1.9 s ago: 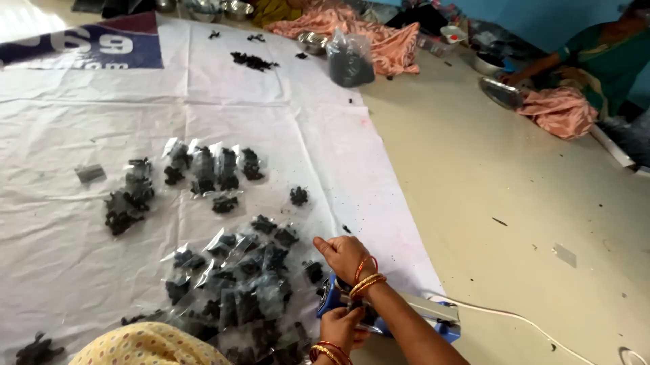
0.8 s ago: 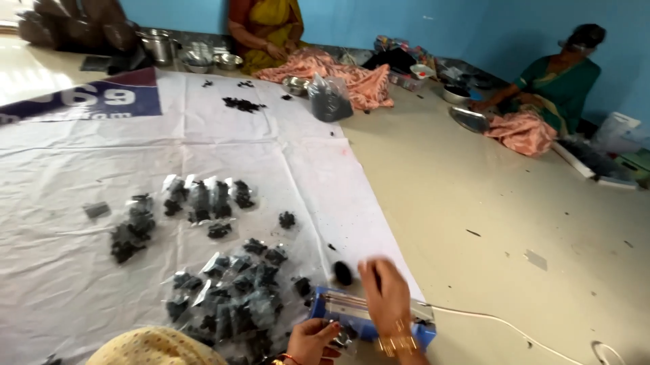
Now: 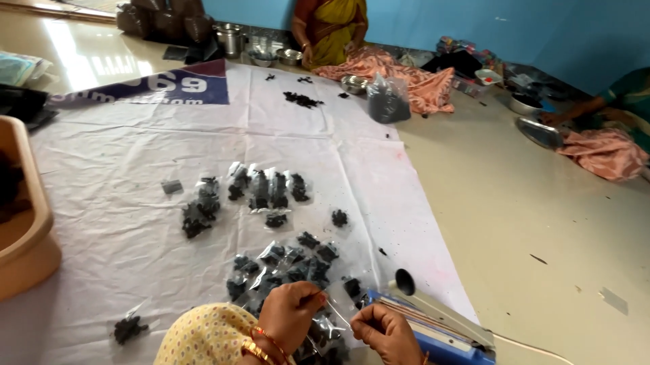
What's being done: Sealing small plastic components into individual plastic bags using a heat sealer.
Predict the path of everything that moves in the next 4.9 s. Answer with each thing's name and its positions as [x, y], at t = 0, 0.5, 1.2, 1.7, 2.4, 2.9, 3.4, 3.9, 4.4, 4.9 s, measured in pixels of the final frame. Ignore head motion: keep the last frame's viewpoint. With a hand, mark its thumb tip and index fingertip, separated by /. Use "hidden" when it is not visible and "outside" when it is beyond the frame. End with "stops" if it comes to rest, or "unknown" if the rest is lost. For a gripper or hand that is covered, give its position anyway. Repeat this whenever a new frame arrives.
heat sealer lever with black knob: [439, 308] [439, 308] [439, 308] [436, 310] [432, 322] [448, 306] stops
small clear bag of black parts: [330, 322] [328, 314] [405, 333] [404, 338] [398, 345] [388, 338] [333, 301] hidden hidden hidden
small clear bag of black parts: [128, 327] [128, 327] [128, 327] [128, 327] [128, 327] [128, 327] [128, 327] [152, 320] [251, 253] [405, 349]
left hand: [323, 297]/[320, 297] [329, 288]/[326, 294] [399, 323]/[397, 325] [404, 324]/[402, 330] [400, 328]/[399, 331] [383, 333]/[383, 332] [321, 280]/[323, 278] [152, 302]/[178, 299] [241, 246]/[240, 247] [395, 328]/[398, 285]
right hand: [356, 323]/[355, 324] [357, 312]/[355, 317] [437, 333]/[442, 334] [372, 251]/[386, 272] [367, 265]/[376, 284] [419, 309]/[418, 304] [352, 304]/[352, 316] [360, 327]/[367, 319] [337, 307]/[342, 280] [401, 349]/[408, 344]

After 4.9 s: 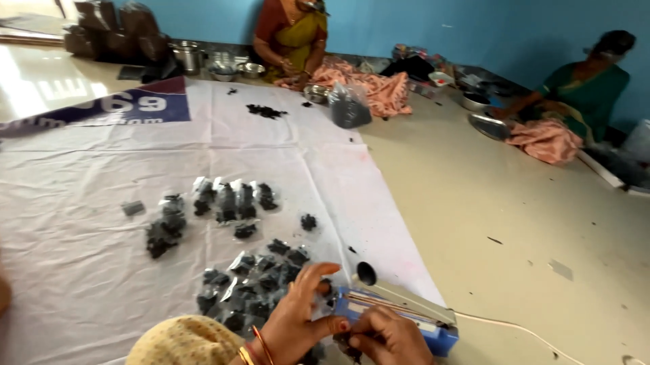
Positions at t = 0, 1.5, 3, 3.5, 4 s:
small clear bag of black parts: [348, 343] [365, 322] [368, 319] [362, 324] [365, 329]
left hand: [340, 323]/[339, 282] [358, 314]/[357, 316] [364, 317]/[364, 322] [366, 321]/[368, 326] [362, 323]/[364, 329]
right hand: [353, 342]/[360, 336] [376, 318]/[371, 319] [382, 257]/[383, 258] [327, 263]/[341, 279] [323, 265]/[333, 279]

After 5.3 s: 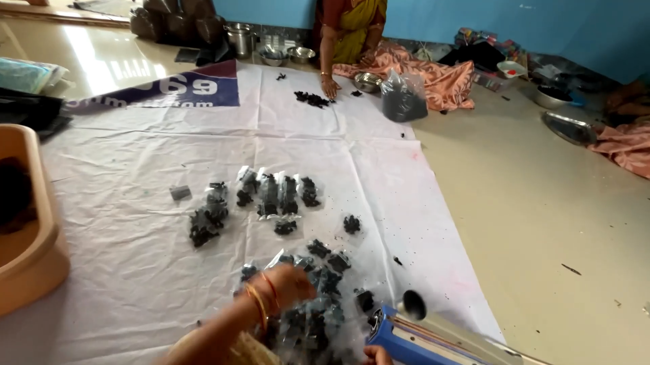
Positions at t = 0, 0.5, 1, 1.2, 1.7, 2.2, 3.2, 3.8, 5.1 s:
heat sealer lever with black knob: [462, 336] [462, 336] [462, 336] [462, 336] [462, 336] [462, 336] [462, 336] [452, 349] [465, 327]
small clear bag of black parts: [285, 227] [286, 222] [347, 266] [389, 351] [419, 355] [416, 362] [410, 347] [402, 347] outside
left hand: [312, 295]/[308, 293] [281, 226]/[265, 226] [332, 272]/[333, 273] [377, 338]/[374, 337] [399, 334]/[401, 334] [400, 335]/[405, 337] [410, 350]/[410, 356] [412, 351]/[410, 357] [413, 364]/[414, 364]

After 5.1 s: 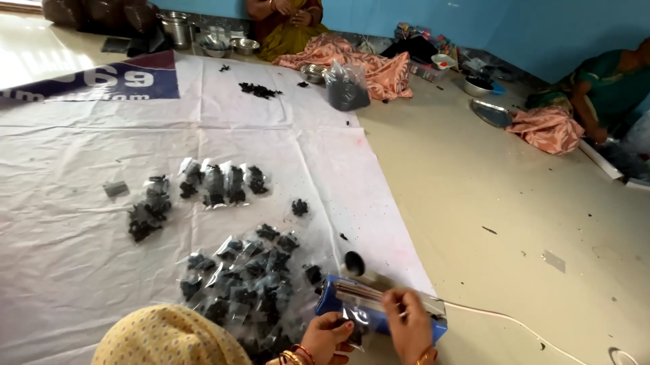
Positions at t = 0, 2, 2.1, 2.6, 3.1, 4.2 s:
heat sealer lever with black knob: [391, 286] [391, 286] [391, 286] [391, 286] [391, 286] [401, 300]
small clear bag of black parts: [300, 207] [306, 258] [316, 285] [339, 329] [353, 319] [347, 304]
left hand: [351, 323]/[352, 323] [301, 270]/[295, 262] [305, 296]/[300, 290] [336, 309]/[341, 291] [349, 310]/[348, 311] [356, 304]/[356, 312]
right hand: [386, 295]/[386, 294] [330, 316]/[342, 291] [325, 302]/[345, 265] [349, 330]/[360, 322] [363, 311]/[364, 309] [311, 233]/[326, 253]

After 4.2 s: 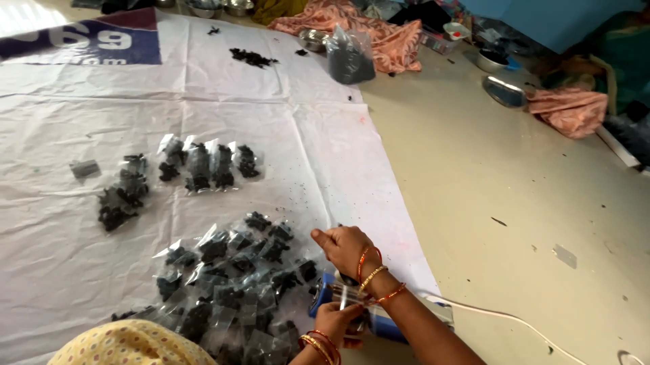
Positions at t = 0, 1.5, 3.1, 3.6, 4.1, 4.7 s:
heat sealer lever with black knob: [411, 306] [411, 291] stops
small clear bag of black parts: [350, 304] [351, 323] hidden hidden hidden hidden
small clear bag of black parts: [248, 166] [248, 166] [248, 166] [260, 170] [295, 241] [348, 333]
left hand: [361, 303]/[360, 311] [352, 311]/[353, 315] [260, 176]/[259, 167] [253, 165]/[255, 156] [293, 244]/[288, 240] [347, 341]/[352, 331]
right hand: [313, 230]/[330, 253] [403, 258]/[398, 257] unknown

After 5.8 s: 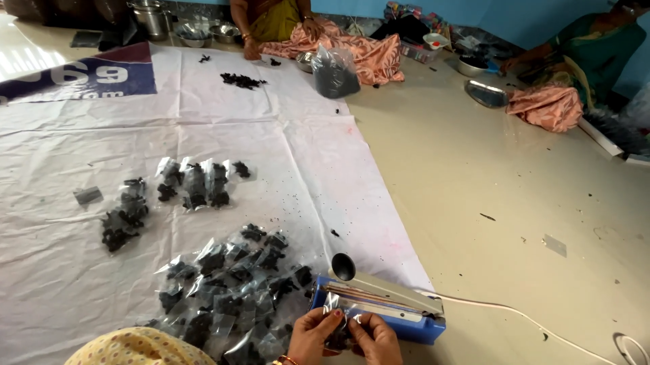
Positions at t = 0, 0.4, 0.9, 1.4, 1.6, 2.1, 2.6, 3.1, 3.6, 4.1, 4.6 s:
small clear bag of black parts: [340, 322] [347, 321] [350, 313] [351, 314] [351, 321] [356, 329] [354, 321] [350, 319] stops
left hand: [337, 312]/[340, 315] [343, 314]/[345, 313] [349, 319]/[350, 317] [354, 329]/[355, 322] [359, 335]/[361, 329] [358, 341]/[361, 333] [357, 337]/[357, 333] [355, 334]/[355, 331] [350, 330]/[351, 329] stops
right hand: [352, 322]/[352, 324] [357, 317]/[358, 318] [386, 296]/[390, 297] [369, 316]/[365, 292] [359, 326]/[368, 305] [360, 335]/[369, 307] [361, 332]/[365, 313] [354, 332]/[354, 332] [350, 326]/[351, 325] [348, 326]/[351, 303] [350, 321]/[348, 309]

